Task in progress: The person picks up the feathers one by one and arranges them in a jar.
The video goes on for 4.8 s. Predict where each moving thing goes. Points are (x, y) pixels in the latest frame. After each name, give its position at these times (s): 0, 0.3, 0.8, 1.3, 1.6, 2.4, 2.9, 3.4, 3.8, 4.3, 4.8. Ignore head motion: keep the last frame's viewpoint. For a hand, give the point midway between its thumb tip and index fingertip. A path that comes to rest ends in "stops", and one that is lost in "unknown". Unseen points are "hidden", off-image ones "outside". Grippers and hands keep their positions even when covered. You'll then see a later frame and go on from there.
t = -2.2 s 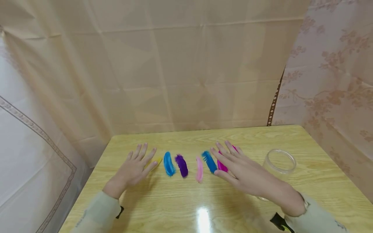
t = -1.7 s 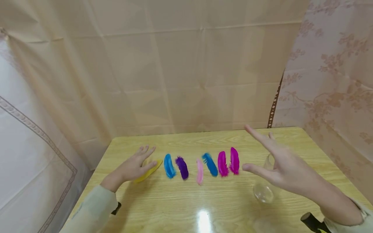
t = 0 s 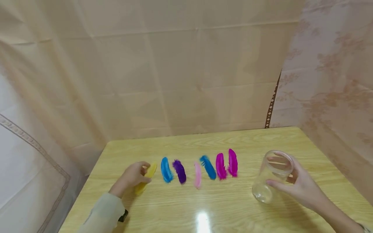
left hand: (151, 173) (152, 173) (151, 169) (149, 166) (148, 169) (148, 168) (150, 166) (151, 165) stops

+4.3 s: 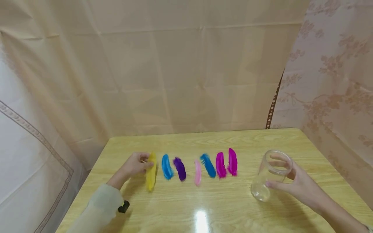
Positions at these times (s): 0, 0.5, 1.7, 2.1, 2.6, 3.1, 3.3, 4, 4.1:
yellow feather: (151, 172) (152, 171) (174, 166) (185, 164) (203, 161) (222, 156) (229, 155) (254, 147) (253, 147)
left hand: (153, 161) (153, 161) (177, 155) (188, 153) (206, 151) (224, 145) (230, 145) (257, 136) (257, 134)

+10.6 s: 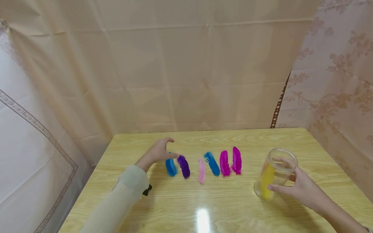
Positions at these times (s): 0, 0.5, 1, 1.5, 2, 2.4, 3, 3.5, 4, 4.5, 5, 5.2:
left hand: (177, 148) (175, 155) (175, 158) (175, 159) (175, 159) (175, 158) stops

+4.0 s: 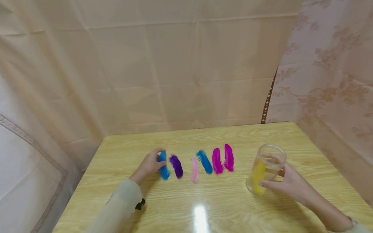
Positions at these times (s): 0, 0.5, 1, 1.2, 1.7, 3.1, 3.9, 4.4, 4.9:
light blue feather: (163, 165) (163, 165) (164, 166) (165, 165) (170, 160) (194, 152) (204, 147) (211, 149) (220, 144)
left hand: (166, 157) (165, 157) (167, 157) (167, 156) (171, 151) (195, 141) (207, 136) (214, 136) (221, 133)

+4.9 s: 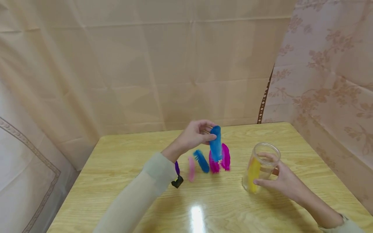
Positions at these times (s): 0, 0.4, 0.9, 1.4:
light blue feather: (216, 144) (218, 144) (228, 146) (242, 148)
left hand: (217, 133) (220, 133) (232, 134) (247, 134)

